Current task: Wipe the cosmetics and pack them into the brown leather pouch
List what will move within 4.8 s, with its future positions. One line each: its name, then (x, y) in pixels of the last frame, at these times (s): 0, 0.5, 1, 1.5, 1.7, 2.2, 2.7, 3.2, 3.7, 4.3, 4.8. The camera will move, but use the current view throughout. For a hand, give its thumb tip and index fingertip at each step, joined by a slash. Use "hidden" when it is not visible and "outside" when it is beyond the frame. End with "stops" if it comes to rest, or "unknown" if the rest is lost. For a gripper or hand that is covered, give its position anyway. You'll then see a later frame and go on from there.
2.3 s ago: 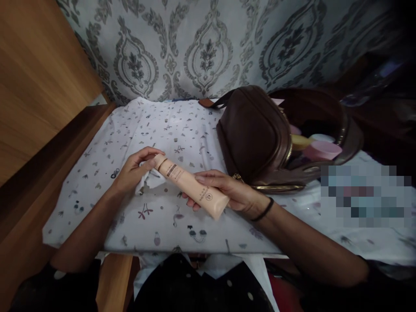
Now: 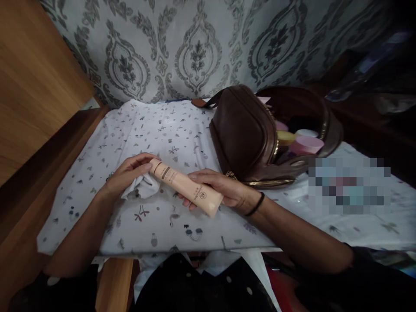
peach cosmetic tube: (186, 187) (186, 187) (187, 189) (186, 190) (185, 190) (187, 189) (186, 191) (187, 189) (187, 190) (189, 155) (190, 155)
white wipe: (142, 186) (141, 188) (141, 191) (140, 191) (137, 193) (138, 194) (136, 197) (134, 200) (131, 202) (135, 201) (141, 205)
right hand: (187, 177)/(178, 188) (187, 178)/(180, 190) (186, 180)/(180, 189) (186, 179)/(179, 192) (187, 181)/(180, 191) (188, 180)/(181, 191) (187, 182)/(183, 193) (189, 180)/(183, 190) (191, 180)/(184, 190) (203, 149)/(199, 154) (202, 146)/(200, 154)

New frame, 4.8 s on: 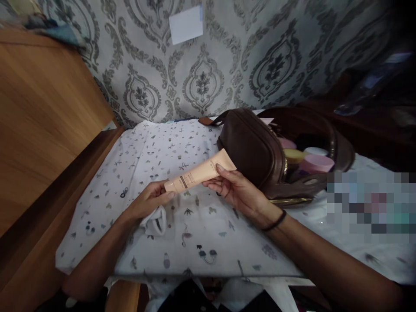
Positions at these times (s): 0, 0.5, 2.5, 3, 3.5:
peach cosmetic tube: (200, 173) (200, 173) (216, 187) (314, 161) (302, 128)
white wipe: (155, 222) (155, 223) hidden (213, 209) (215, 199)
right hand: (211, 165)/(210, 172) (210, 167)/(211, 172) (220, 193)/(209, 170) (329, 174)/(291, 134) (290, 129)/(292, 104)

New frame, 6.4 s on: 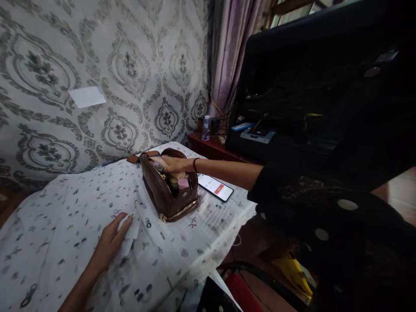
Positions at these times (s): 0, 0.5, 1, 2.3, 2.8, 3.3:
white wipe: (129, 236) (65, 228) hidden (57, 242) stops
left hand: (132, 218)/(133, 223) (74, 215)/(74, 219) (71, 227)/(66, 237) (165, 160)/(163, 164) (166, 160)/(164, 165) (147, 154)/(147, 151)
right hand: (164, 171)/(151, 163) (162, 174)/(157, 167) (157, 165)/(162, 167) (172, 155)/(170, 162) unknown

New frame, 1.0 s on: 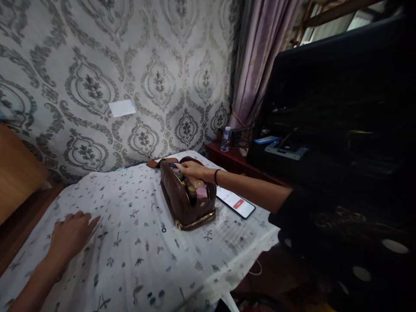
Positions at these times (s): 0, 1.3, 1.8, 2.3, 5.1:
left hand: (97, 220)/(91, 228) (184, 168)/(181, 171) (185, 167)/(182, 173) (167, 161)/(167, 157) (176, 149)/(176, 148)
right hand: (175, 172)/(180, 175) (191, 163)/(188, 170) unknown

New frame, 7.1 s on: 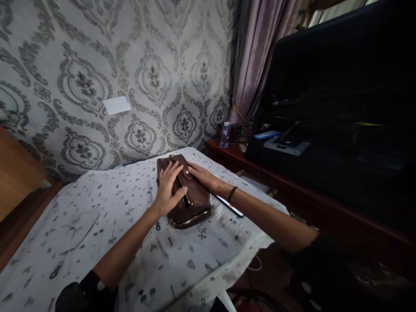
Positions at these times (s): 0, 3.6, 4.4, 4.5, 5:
left hand: (185, 183)/(183, 166) (176, 151)/(174, 151) (176, 147)/(173, 147) (176, 146)/(174, 147) (171, 150)/(169, 150)
right hand: (185, 167)/(182, 160) (172, 194)/(184, 166) stops

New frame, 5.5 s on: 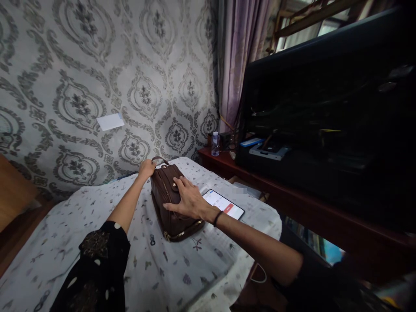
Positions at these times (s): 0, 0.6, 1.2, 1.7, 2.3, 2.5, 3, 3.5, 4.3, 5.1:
right hand: (164, 207)/(173, 178) (164, 207)/(168, 186) (164, 210)/(168, 185) (163, 208)/(167, 181) (167, 206)/(175, 182) (166, 205)/(173, 182) (171, 205)/(175, 182) (174, 202)/(175, 180) (163, 210)/(175, 184) (165, 209)/(168, 186)

